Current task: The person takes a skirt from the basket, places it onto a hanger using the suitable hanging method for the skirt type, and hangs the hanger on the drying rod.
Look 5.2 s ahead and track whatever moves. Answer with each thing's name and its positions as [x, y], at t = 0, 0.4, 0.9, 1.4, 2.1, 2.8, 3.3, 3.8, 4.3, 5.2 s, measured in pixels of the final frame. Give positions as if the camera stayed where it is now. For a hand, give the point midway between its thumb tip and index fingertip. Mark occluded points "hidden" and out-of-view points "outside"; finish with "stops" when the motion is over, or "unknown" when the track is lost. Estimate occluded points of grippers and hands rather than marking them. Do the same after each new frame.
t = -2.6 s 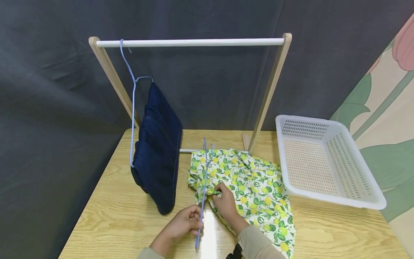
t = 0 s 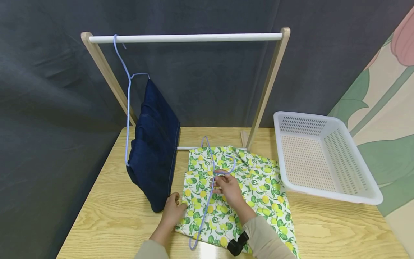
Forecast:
lemon-print skirt: [245, 196] [244, 195] [245, 194] [243, 196] [223, 198] [217, 198] [216, 199] [216, 200] [216, 200] [223, 200]
light blue wire hanger: [212, 191] [211, 192] [213, 192] [215, 194] [219, 194] [223, 193] [224, 192] [222, 192] [221, 190] [220, 186]
left hand: [188, 198] [191, 189] [195, 183] [192, 178] [187, 176] [180, 174] [177, 179] [178, 182] [180, 184] [200, 195]
right hand: [219, 175] [217, 178] [218, 179] [221, 181] [225, 181] [229, 179] [229, 178] [228, 176] [226, 173] [224, 167]

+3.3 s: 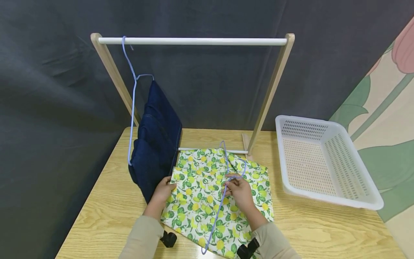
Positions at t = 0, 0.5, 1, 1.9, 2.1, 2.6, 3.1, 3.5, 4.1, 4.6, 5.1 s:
lemon-print skirt: [217, 201] [217, 202] [217, 201] [224, 202] [224, 202] [225, 201] [227, 201] [227, 200] [228, 199] [230, 197] [230, 196]
light blue wire hanger: [225, 194] [224, 193] [223, 191] [221, 187] [221, 186] [220, 183] [221, 181] [221, 179] [221, 177] [222, 174] [221, 169]
left hand: [179, 180] [179, 182] [182, 184] [202, 196] [206, 198] [214, 204] [218, 207] [219, 206] [221, 202] [222, 200] [221, 196]
right hand: [230, 180] [229, 178] [227, 175] [227, 168] [227, 166] [227, 162] [228, 158] [228, 155] [228, 150] [230, 146] [233, 147]

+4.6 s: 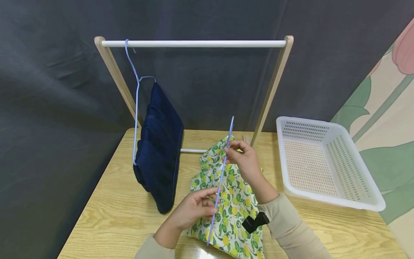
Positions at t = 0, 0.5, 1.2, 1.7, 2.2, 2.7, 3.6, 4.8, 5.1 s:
lemon-print skirt: [230, 198] [231, 197] [227, 188] [219, 177] [218, 169] [218, 159] [218, 148] [220, 147] [222, 147]
light blue wire hanger: [223, 174] [221, 169] [217, 155] [214, 143] [211, 132] [213, 121] [212, 107] [215, 104] [216, 105]
left hand: [223, 200] [222, 196] [218, 184] [216, 172] [214, 159] [215, 147] [215, 133] [218, 125] [219, 126]
right hand: [231, 147] [234, 147] [247, 140] [262, 130] [268, 121] [273, 113] [272, 107] stops

